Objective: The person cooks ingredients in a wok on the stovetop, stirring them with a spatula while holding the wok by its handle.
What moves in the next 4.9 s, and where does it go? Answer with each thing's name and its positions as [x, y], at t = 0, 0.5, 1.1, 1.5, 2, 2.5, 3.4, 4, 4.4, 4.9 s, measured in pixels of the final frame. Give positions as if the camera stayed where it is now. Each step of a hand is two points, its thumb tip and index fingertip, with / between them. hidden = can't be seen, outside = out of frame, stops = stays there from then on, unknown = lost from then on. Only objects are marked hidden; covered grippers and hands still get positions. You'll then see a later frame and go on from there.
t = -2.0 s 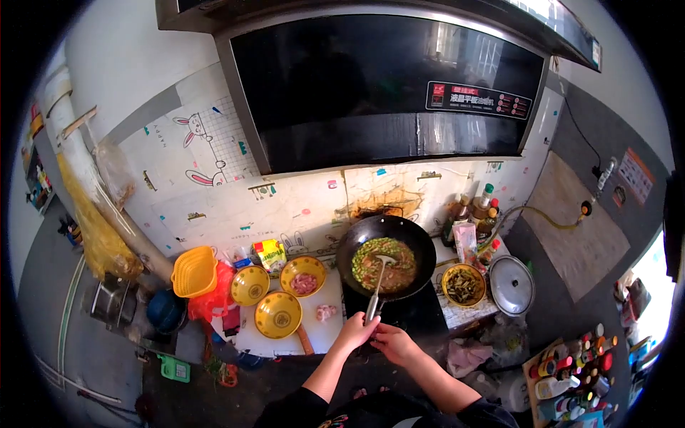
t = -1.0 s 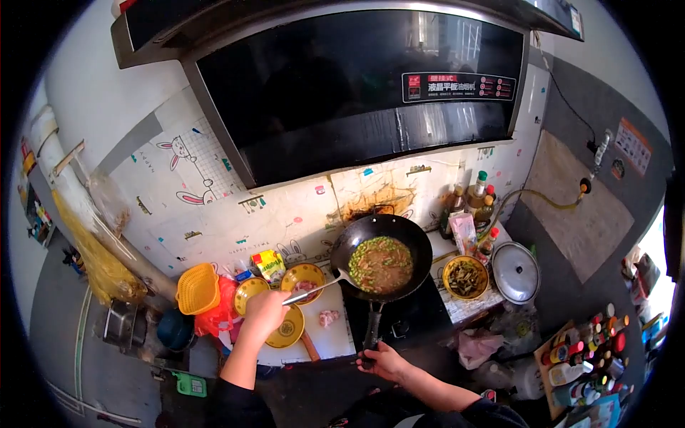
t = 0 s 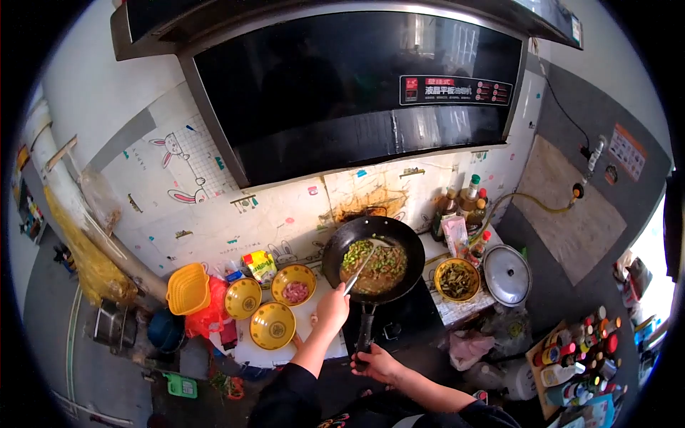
metal spatula: [361, 269] [343, 286] [330, 283] [328, 275] [349, 274] [358, 287] [338, 314] [350, 283] [357, 286] [367, 294]
left hand: [347, 296]/[342, 286] [324, 306]/[320, 299] [312, 306]/[308, 300] [311, 303]/[306, 292] [335, 299]/[332, 292] [338, 311]/[335, 299] [314, 343]/[311, 330] [341, 310]/[336, 299] [341, 315]/[338, 304] [345, 325]/[344, 310]
right hand: [357, 354]/[358, 347] [358, 353]/[359, 347] [358, 353]/[362, 348] [381, 352]/[388, 348] [394, 347]/[402, 336] [396, 346]/[403, 336] [403, 344]/[410, 333] stops

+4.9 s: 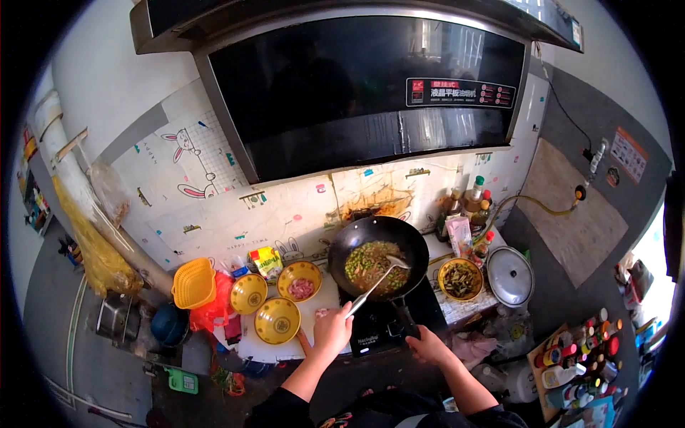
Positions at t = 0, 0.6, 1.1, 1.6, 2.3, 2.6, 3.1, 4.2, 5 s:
metal spatula: [372, 288] [374, 283] [364, 288] [353, 295] [352, 302] [361, 291] [349, 290] [350, 289] [345, 271]
left hand: [350, 318]/[349, 304] [354, 313]/[352, 300] [339, 321]/[340, 307] [324, 324]/[327, 310] [331, 332]/[330, 320] [343, 322]/[341, 310] [334, 322]/[330, 309] [339, 320]/[334, 312] [341, 302]/[335, 295]

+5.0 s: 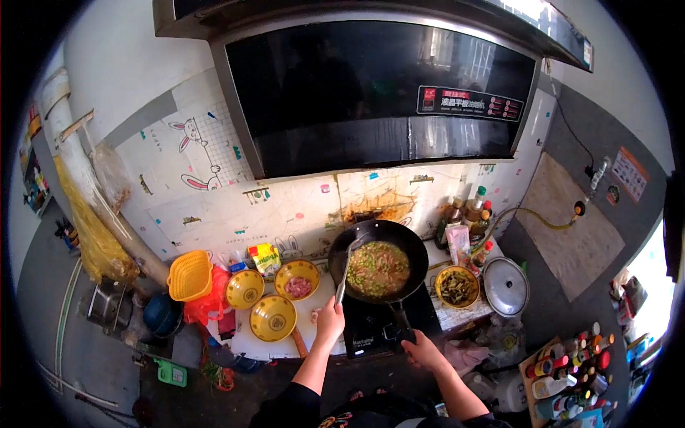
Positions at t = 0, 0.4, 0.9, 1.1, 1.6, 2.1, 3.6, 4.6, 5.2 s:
metal spatula: [346, 272] [357, 269] [361, 281] [347, 286] [351, 287] [366, 297] [383, 294] [399, 305] [404, 302]
left hand: [340, 303]/[334, 296] [348, 302]/[342, 294] [351, 307]/[347, 300] [333, 317]/[329, 305] [338, 319]/[334, 307] [364, 326]/[361, 322] [356, 336]/[345, 319] [349, 335]/[340, 322] [348, 335]/[340, 322]
right hand: [403, 343]/[407, 333] [402, 343]/[407, 334] [400, 344]/[405, 336] [400, 344]/[404, 336] [399, 344]/[404, 337] [395, 344]/[403, 331] [405, 322]/[405, 300] [424, 334]/[423, 319] [431, 332]/[430, 316]

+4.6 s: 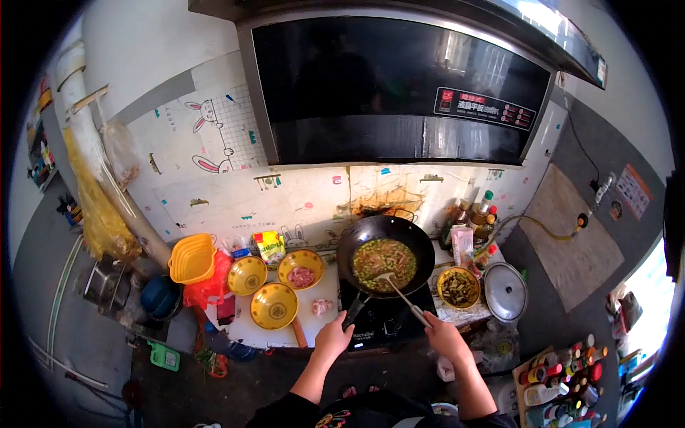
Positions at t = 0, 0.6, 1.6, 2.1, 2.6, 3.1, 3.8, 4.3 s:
metal spatula: [405, 299] [410, 295] [445, 247] [424, 267] [397, 268] [392, 274] [391, 269] [391, 260]
right hand: [428, 329]/[427, 314] [435, 327]/[435, 312] [459, 230]/[452, 236] [448, 274]/[450, 278] [422, 287]/[429, 285] [439, 308]/[424, 283] [433, 288]/[415, 270] [423, 277]/[410, 261]

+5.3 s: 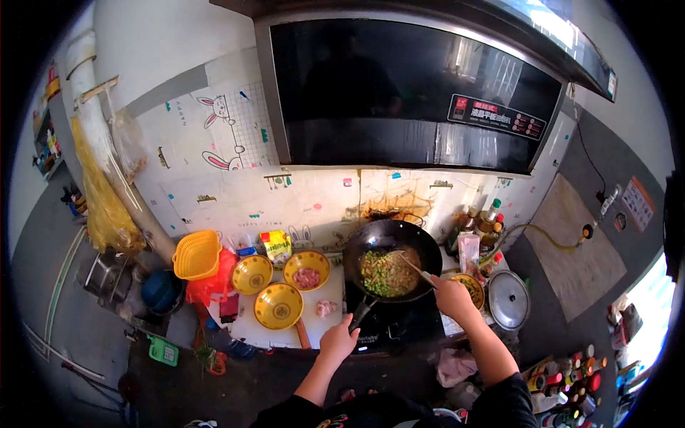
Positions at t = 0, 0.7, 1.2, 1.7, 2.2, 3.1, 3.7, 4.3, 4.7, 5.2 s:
metal spatula: [417, 271] [412, 286] [412, 297] [408, 293] [441, 302] [397, 285] [402, 273] [410, 275] [407, 276] [415, 291]
right hand: [439, 293]/[431, 275] [449, 312]/[436, 294] [443, 323]/[439, 310] [434, 322]/[435, 306] [470, 327]/[465, 311] [427, 312]/[415, 296] [430, 303]/[417, 282] [430, 303]/[428, 283] [418, 302]/[420, 283] [436, 320]/[434, 303]

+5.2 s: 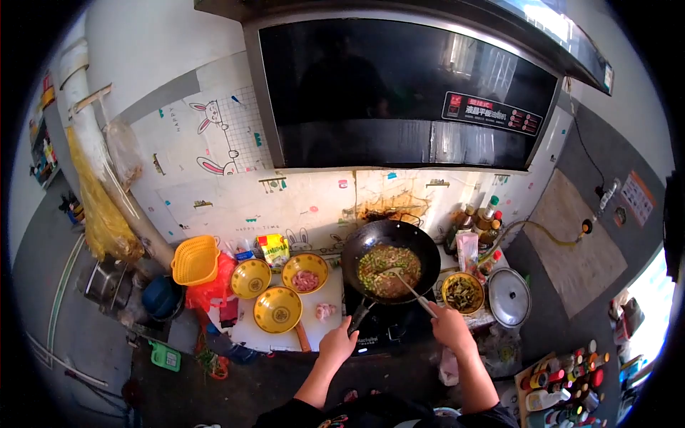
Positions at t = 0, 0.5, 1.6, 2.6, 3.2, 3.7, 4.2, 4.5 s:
metal spatula: [413, 292] [411, 278] [409, 295] [394, 287] [396, 284] [410, 266] [407, 289] [403, 302]
right hand: [434, 321]/[432, 304] [428, 311]/[429, 295] [433, 330]/[430, 312] [419, 319]/[413, 303] [415, 318]/[412, 299] [422, 295]/[424, 279] [431, 321]/[432, 306] [430, 332]/[430, 317]

